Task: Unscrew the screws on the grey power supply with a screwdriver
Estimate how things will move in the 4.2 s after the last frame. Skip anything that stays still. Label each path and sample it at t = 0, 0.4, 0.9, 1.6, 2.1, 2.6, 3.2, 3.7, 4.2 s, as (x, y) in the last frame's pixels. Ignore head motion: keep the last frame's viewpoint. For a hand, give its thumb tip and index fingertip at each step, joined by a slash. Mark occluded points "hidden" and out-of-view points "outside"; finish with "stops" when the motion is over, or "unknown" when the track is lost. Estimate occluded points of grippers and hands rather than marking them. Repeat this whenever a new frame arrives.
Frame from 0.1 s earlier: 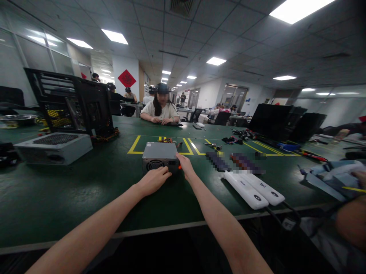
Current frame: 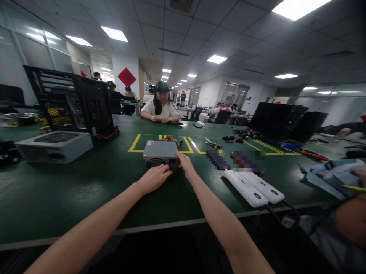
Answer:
orange and black screwdriver: (180, 165) (184, 167) (192, 169) (191, 184) (177, 184) (166, 188) (166, 187) (166, 187) (171, 190)
left hand: (167, 176)/(172, 174) (153, 154)/(157, 152) (162, 169)/(164, 170) (160, 174)/(160, 175) (162, 156)/(162, 157) (158, 159)/(160, 159) (159, 160)/(160, 160) (159, 161)/(161, 161) (158, 161)/(162, 155)
right hand: (177, 151)/(174, 156) (182, 154)/(180, 151) (191, 168)/(191, 160) (191, 185)/(192, 179) (175, 187)/(178, 181) (166, 188)/(165, 186) (166, 187)/(167, 185) (166, 187)/(167, 186) (170, 185)/(171, 184)

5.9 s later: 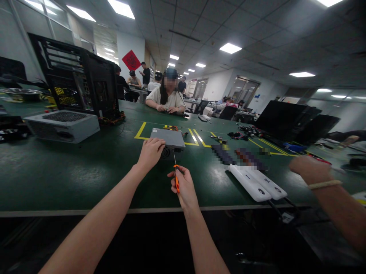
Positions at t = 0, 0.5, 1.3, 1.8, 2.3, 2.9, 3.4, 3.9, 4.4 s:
orange and black screwdriver: (176, 174) (178, 173) (175, 177) (172, 177) (170, 176) (170, 176) (168, 172) (174, 171) (172, 170)
left hand: (164, 146)/(167, 144) (160, 148)/(164, 145) (165, 152)/(168, 146) (167, 156)/(172, 144) (165, 151)/(168, 141) (175, 157)/(173, 163) (172, 152)/(169, 159) (163, 146)/(168, 139) (163, 150)/(169, 143)
right hand: (175, 168)/(177, 167) (177, 176)/(178, 170) (174, 169)/(172, 172) (170, 168)/(165, 164) (168, 165)/(163, 162) (169, 170)/(169, 168) (164, 189)/(160, 180) (171, 187)/(168, 177) (169, 186)/(165, 173)

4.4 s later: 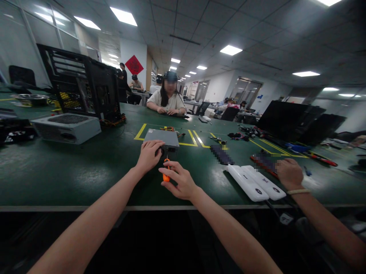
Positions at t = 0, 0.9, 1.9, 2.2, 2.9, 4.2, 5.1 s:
orange and black screwdriver: (166, 169) (163, 170) (170, 167) (171, 162) stops
right hand: (163, 184)/(160, 172) (160, 184)/(157, 171) (168, 174)/(166, 162) (166, 172)/(166, 167) (169, 170)/(166, 167) (169, 172)/(166, 169) (173, 171)/(170, 167)

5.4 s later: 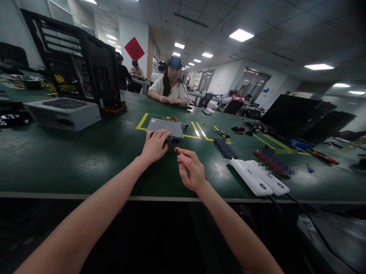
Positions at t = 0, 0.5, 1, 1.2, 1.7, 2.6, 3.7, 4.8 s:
orange and black screwdriver: (180, 152) (174, 159) (174, 159) (173, 162) (177, 153) (174, 155) (182, 151) (179, 155)
right hand: (180, 165)/(176, 158) (173, 171)/(168, 161) (171, 171)/(169, 158) (167, 175)/(170, 164) (174, 161)/(175, 154) (173, 162)/(167, 156) (179, 156)/(182, 151) (173, 163)/(172, 160)

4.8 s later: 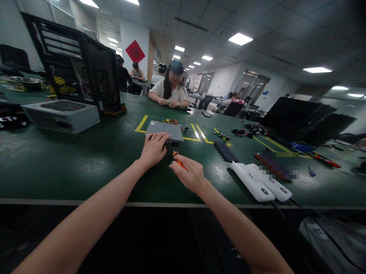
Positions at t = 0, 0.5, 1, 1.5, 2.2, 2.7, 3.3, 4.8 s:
orange and black screwdriver: (178, 160) (172, 167) (176, 164) (178, 164) (173, 163) (172, 163) (177, 162) (177, 157)
right hand: (172, 168)/(171, 165) (166, 177)/(166, 169) (171, 174)/(171, 166) (173, 174)/(175, 165) (172, 176)/(166, 163) (167, 177)/(164, 167) (173, 168)/(169, 167) (175, 166)/(176, 164)

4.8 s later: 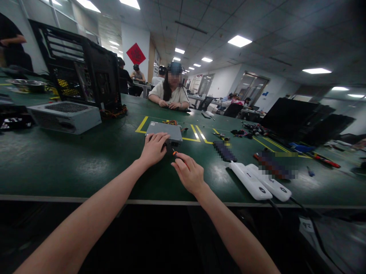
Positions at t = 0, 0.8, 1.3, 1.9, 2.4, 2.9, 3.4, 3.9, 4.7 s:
right hand: (174, 165)/(174, 162) (175, 164)/(175, 162) (173, 168)/(172, 166) (171, 173)/(168, 162) (167, 175)/(165, 166) (166, 171)/(169, 166) (170, 169)/(170, 165) (171, 169)/(170, 165) (174, 166)/(169, 162)

